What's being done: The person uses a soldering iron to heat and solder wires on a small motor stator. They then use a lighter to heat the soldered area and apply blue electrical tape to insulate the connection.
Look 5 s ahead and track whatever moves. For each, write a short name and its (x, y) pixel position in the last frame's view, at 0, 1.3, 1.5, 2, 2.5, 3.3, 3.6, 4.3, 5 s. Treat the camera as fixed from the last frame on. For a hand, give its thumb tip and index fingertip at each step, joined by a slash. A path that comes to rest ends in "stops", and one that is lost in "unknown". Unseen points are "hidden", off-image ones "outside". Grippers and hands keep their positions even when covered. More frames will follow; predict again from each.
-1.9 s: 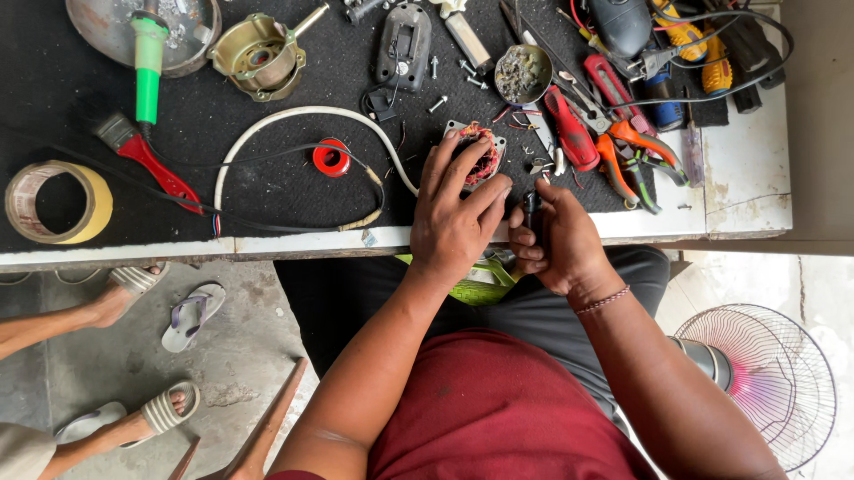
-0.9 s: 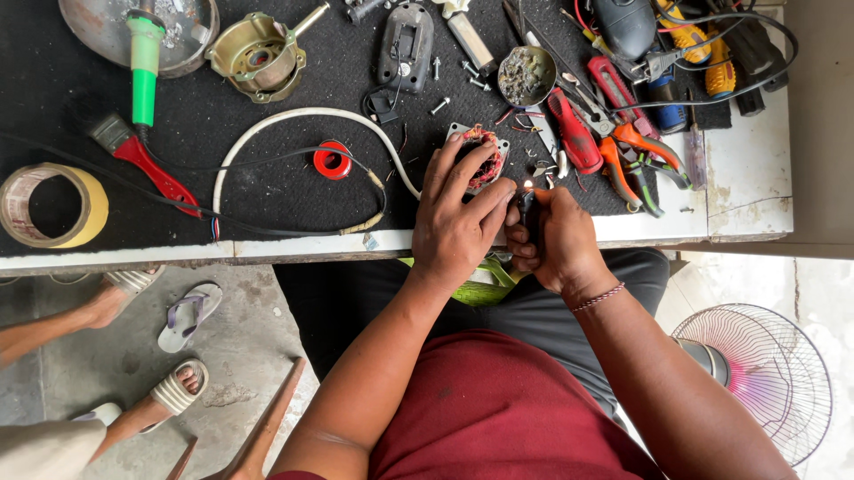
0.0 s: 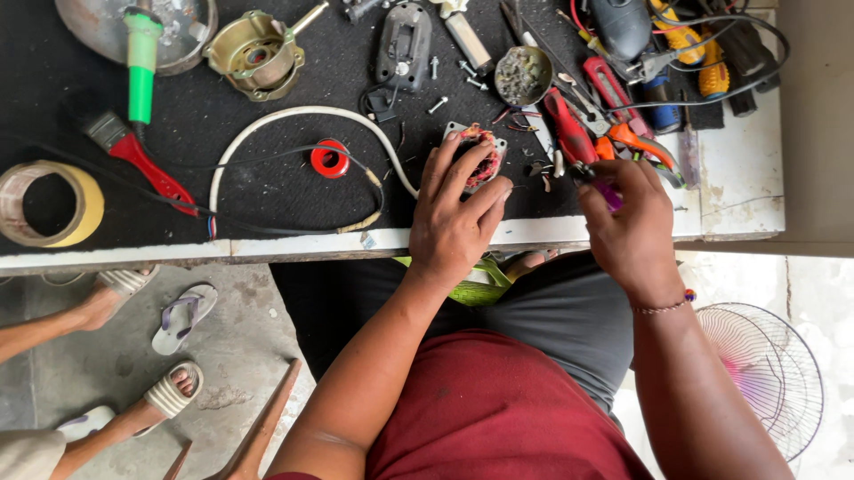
right hand: (585, 188)/(596, 168) (526, 195)/(527, 185) (520, 191)/(519, 183) (518, 191)/(514, 191) (520, 192)/(516, 194) (533, 194)/(530, 194) (520, 191)/(516, 190) (543, 176)/(537, 179) (520, 190)/(515, 191)

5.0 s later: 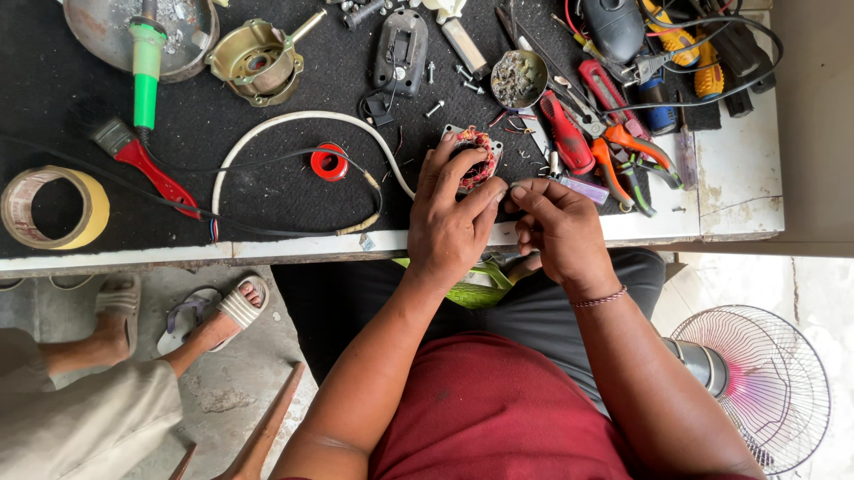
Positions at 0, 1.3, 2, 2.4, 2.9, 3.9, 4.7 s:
thin stator lead wires: hidden hidden (512, 187) (496, 202) (475, 202) (492, 204) (496, 199)
left hand: (498, 187)/(502, 183) (499, 187)/(502, 185) (507, 189)/(506, 182) (500, 212)/(499, 184) (465, 223)/(457, 203) (483, 205)/(487, 201) (486, 200)/(485, 196)
right hand: (516, 192)/(512, 193) (526, 185)/(519, 186) (542, 186)/(547, 177) (544, 208)/(546, 196) (503, 211)/(502, 189) (505, 207)/(502, 211) (521, 189)/(520, 163)

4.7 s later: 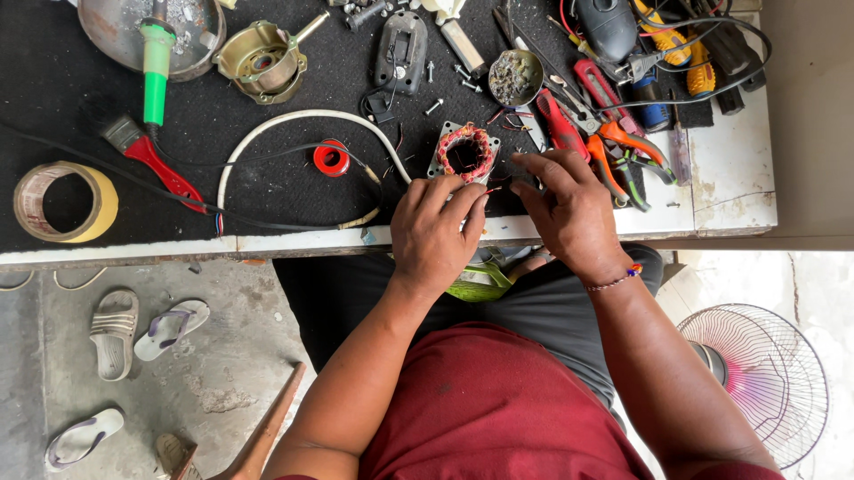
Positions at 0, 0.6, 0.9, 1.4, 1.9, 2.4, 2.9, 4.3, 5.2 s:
right hand: (517, 182)/(516, 156) (511, 189)/(510, 179) (507, 195)/(506, 184) (499, 190)/(498, 172) (504, 187)/(500, 178) (520, 191)/(520, 167) (511, 192)/(508, 181) (505, 192)/(510, 186) (512, 189)/(512, 177)

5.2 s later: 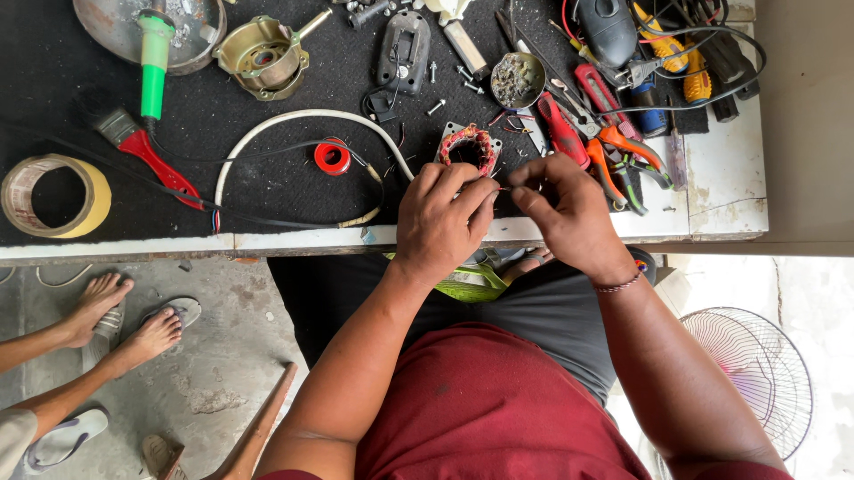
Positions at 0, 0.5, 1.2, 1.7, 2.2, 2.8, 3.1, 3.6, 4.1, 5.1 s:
right hand: (514, 191)/(513, 179) (516, 189)/(521, 172) (514, 186)/(509, 185) (511, 185)/(507, 184) (520, 184)/(518, 175) (512, 183)/(509, 174) (504, 191)/(507, 187) (521, 199)/(530, 175) (513, 187)/(510, 177) (513, 188)/(520, 175)

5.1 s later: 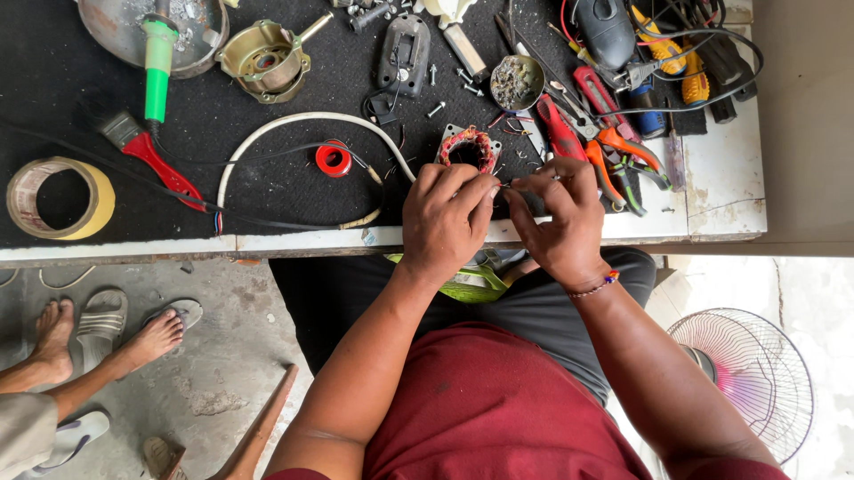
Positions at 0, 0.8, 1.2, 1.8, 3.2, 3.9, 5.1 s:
right hand: (512, 189)/(519, 176) (513, 195)/(509, 199) (522, 191)/(532, 165) (512, 188)/(512, 187) (509, 188)/(508, 185) (516, 185)/(520, 166) (528, 186)/(531, 173)

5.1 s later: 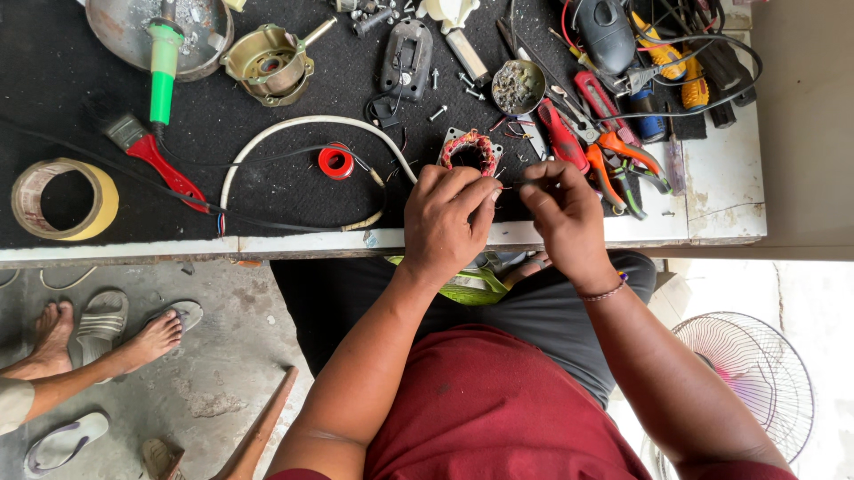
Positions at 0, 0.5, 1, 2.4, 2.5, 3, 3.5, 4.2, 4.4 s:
round blue flux tin: (518, 87) (518, 87) (518, 87) (577, 150) (572, 168) (547, 182) (538, 180) (527, 183) (523, 186)
right hand: (528, 190)/(531, 177) (513, 190)/(511, 182) (512, 193)/(511, 200) (558, 187)/(599, 121) (556, 203)/(593, 137) (533, 222)/(560, 148) (522, 215)/(555, 147) (513, 216)/(542, 155) (511, 218)/(537, 159)

